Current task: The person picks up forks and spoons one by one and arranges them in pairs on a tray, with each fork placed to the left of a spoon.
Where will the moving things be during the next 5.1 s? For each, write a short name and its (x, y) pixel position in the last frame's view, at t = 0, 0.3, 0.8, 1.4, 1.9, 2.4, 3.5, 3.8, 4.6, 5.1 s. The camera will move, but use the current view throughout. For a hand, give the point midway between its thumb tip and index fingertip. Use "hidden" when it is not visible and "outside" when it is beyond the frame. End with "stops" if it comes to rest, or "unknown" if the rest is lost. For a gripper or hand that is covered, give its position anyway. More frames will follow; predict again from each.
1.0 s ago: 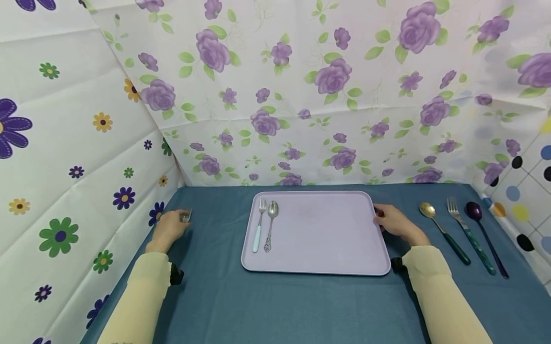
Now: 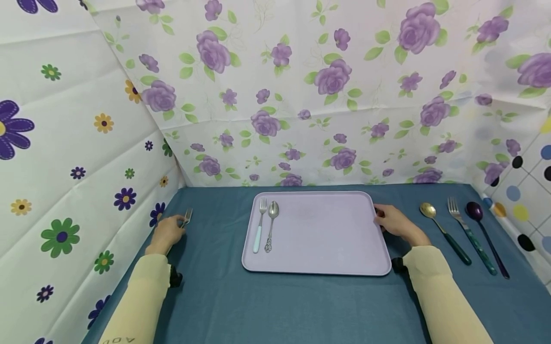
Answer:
fork with pale yellow handle: (180, 228) (179, 230) (179, 231) (180, 231) (189, 227) (199, 223) (218, 219) (224, 218) (249, 213) (259, 213)
left hand: (184, 223) (183, 225) (182, 224) (184, 224) (194, 218) (203, 215) (222, 210) (228, 208) (252, 204) (263, 204)

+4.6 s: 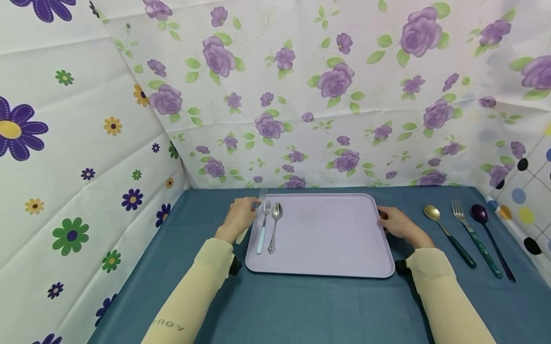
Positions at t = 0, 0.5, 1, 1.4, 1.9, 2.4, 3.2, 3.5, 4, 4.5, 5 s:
fork with pale yellow handle: (252, 214) (262, 214) (267, 214) (274, 215) (284, 218) (290, 221) (295, 226) (297, 227) stops
left hand: (256, 205) (266, 205) (270, 206) (278, 206) (285, 209) (290, 213) (293, 217) (294, 220) (297, 222) (297, 221) (294, 207)

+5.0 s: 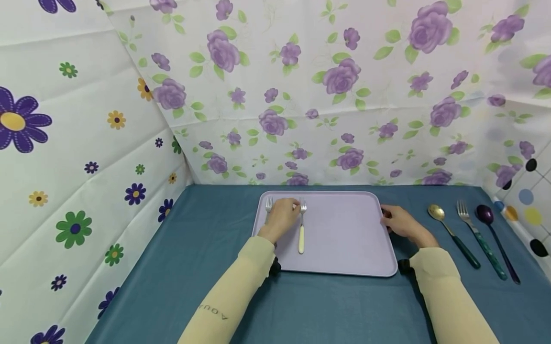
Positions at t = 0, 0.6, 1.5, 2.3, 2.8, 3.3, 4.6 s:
left hand: (296, 205) (275, 200) (255, 208) (256, 212) stops
right hand: (374, 212) (374, 212) (374, 212) (375, 212) (375, 212) (374, 212) (387, 212)

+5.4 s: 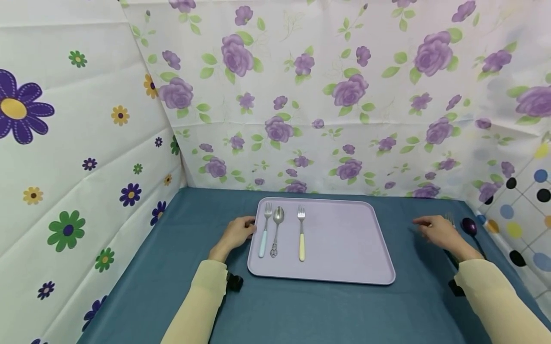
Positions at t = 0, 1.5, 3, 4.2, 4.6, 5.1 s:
gold spoon with dark green handle: (447, 248) (445, 245) (442, 242) (411, 230) (403, 230) (393, 228)
right hand: (409, 223) (430, 234) (425, 227) (401, 219) (393, 219) (383, 218)

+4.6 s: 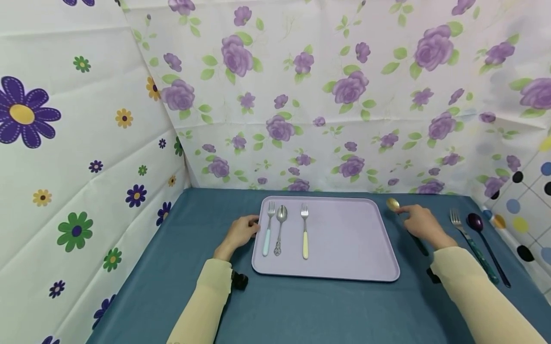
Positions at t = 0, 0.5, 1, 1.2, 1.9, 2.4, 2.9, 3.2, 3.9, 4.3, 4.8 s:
gold spoon with dark green handle: (406, 226) (396, 225) (383, 225) (377, 225) (359, 226) (351, 226) (341, 227) (335, 228) (325, 232) (319, 233) (318, 232)
right hand: (396, 216) (386, 215) (372, 214) (367, 215) (350, 217) (342, 218) (334, 219) (327, 221) (317, 225) stops

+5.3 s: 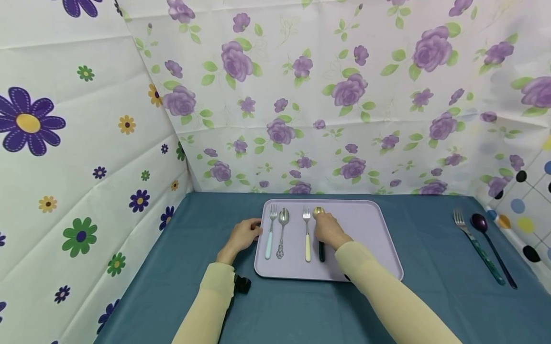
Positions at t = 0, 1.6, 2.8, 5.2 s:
right hand: (315, 225) (325, 218) (369, 209) unknown

